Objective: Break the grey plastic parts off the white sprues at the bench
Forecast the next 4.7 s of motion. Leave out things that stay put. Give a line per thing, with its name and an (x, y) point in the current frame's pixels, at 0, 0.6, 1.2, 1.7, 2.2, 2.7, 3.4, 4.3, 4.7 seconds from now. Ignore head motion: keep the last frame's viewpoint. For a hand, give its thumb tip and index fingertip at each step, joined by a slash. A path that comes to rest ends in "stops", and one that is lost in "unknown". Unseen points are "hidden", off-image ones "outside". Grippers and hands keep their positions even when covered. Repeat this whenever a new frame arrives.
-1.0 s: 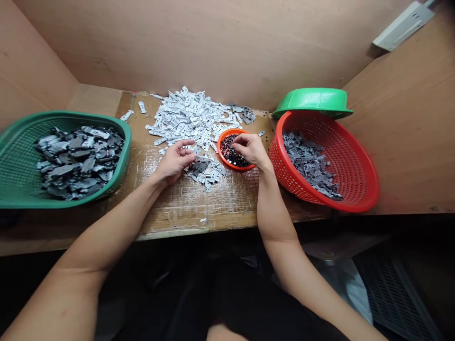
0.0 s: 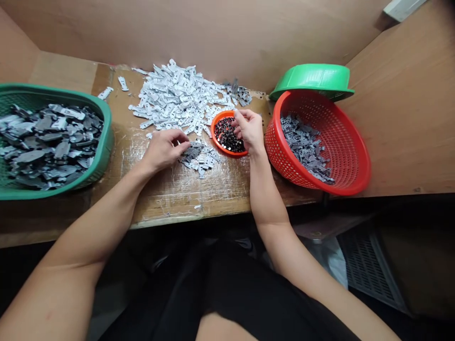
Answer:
small grey plastic plate: (192, 147) (192, 142) (189, 137) (182, 135) (185, 138) (184, 138) (179, 133) (177, 132) (180, 135)
left hand: (189, 145)/(188, 143) (191, 144)/(192, 146) (186, 132)/(176, 131) (181, 128)/(173, 129) (183, 130)/(175, 132) (181, 131)/(175, 133) (176, 125)/(168, 127) (174, 125)/(167, 125) (179, 127)/(170, 129)
right hand: (222, 113)/(225, 117) (208, 134)/(207, 138) (193, 134)/(203, 144) (218, 137)/(216, 143) (214, 132)/(216, 135) (181, 139)/(193, 143) (199, 132)/(204, 136) (218, 134)/(216, 136) (219, 131)/(219, 132)

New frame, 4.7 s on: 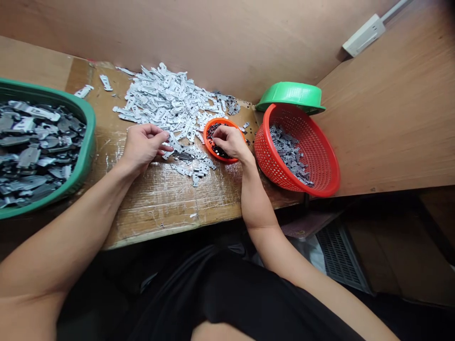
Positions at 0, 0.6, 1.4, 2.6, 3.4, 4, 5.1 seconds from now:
small grey plastic plate: (175, 144) (177, 146) (176, 149) (167, 145) (154, 135) (168, 142) (167, 142)
left hand: (174, 136)/(164, 138) (175, 140)/(167, 141) (176, 141)/(168, 143) (166, 135)/(154, 135) (149, 126)/(140, 127) (163, 136)/(156, 136) (166, 137)/(158, 136)
right hand: (213, 140)/(213, 141) (201, 139)/(202, 142) (168, 139)/(176, 141) (178, 136)/(168, 136) (202, 149)/(207, 153) (168, 139)/(180, 148) (162, 142)/(175, 147)

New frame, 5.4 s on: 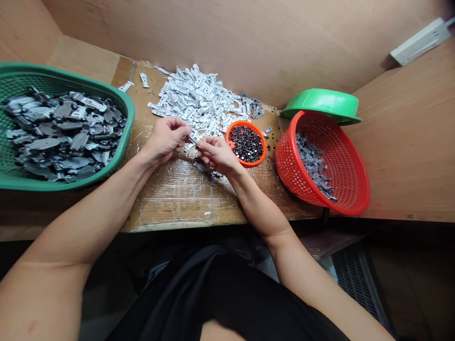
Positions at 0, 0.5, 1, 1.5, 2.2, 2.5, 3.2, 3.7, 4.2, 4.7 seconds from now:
small grey plastic plate: hidden hidden hidden hidden hidden hidden hidden (201, 141) (200, 144) (202, 151)
left hand: (195, 134)/(189, 133) (203, 136)/(190, 144) (207, 144)/(201, 147) (206, 146)/(199, 145) (209, 149)/(201, 150) (212, 150)/(203, 151) (204, 153)/(203, 153) (203, 142)/(198, 140) stops
right hand: (188, 138)/(201, 149) (199, 147)/(198, 152) (201, 143)/(198, 131) (198, 139)/(205, 133) (202, 134)/(210, 148) (201, 134)/(213, 148) (231, 129)/(233, 135) (234, 143)/(232, 145) (239, 142)/(235, 143) (209, 153)/(205, 156)

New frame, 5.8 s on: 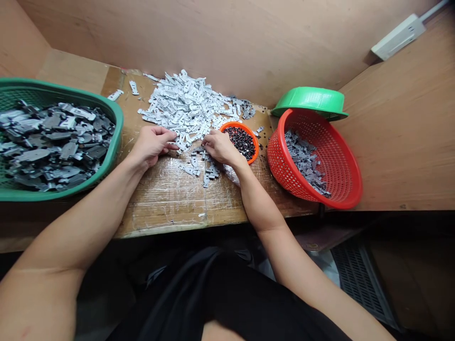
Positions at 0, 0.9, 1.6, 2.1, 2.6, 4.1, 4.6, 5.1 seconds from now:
right hand: (206, 146)/(203, 149) (207, 137)/(203, 138) (210, 146)/(206, 151) (186, 144)/(191, 140) (189, 138)/(191, 139) (185, 139)/(192, 152) (177, 138)/(183, 151) (178, 140)/(185, 155)

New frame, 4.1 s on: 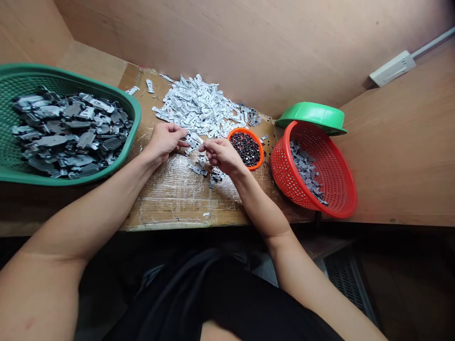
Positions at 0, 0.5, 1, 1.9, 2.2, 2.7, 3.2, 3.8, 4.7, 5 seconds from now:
small grey plastic plate: (193, 140) (191, 139) (192, 140) (192, 150) (200, 147) (203, 143) (208, 146) (208, 147) hidden hidden
left hand: (192, 135)/(185, 134) (191, 135)/(185, 134) (192, 135)/(186, 136) (205, 142)/(195, 147) (206, 150)/(201, 149) (208, 147)/(199, 154) (216, 149)/(204, 157) (211, 149)/(206, 159) (195, 151)/(191, 152) (203, 155)/(202, 156)
right hand: (198, 139)/(204, 151) (189, 137)/(194, 150) (190, 139)/(195, 154) (198, 151)/(193, 154) (200, 148)/(196, 142) (199, 143)/(205, 146) (209, 137)/(212, 154) (207, 142)/(217, 155) (248, 140)/(247, 143) (237, 149)/(237, 150)

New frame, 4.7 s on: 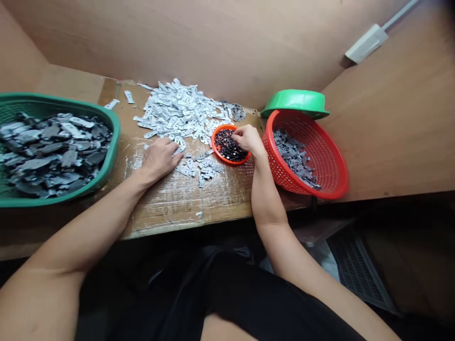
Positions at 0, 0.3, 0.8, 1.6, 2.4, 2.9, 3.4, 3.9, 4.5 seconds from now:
small grey plastic plate: hidden hidden (186, 156) (184, 151) (166, 142) (173, 145) (179, 147) (181, 150) (184, 154)
left hand: (182, 156)/(178, 157) (189, 158)/(188, 159) (187, 152)/(183, 152) (184, 147)/(178, 149) (159, 136)/(155, 136) (168, 139)/(163, 140) (175, 145)/(172, 146) (180, 148)/(175, 148) (184, 151)/(177, 151)
right hand: (232, 137)/(232, 140) (223, 147)/(224, 148) (225, 143)/(224, 144) (189, 154)/(192, 156) (191, 152)/(190, 156) (222, 141)/(220, 143) (223, 142)/(220, 144) (207, 138)/(209, 142) (180, 148)/(190, 153)

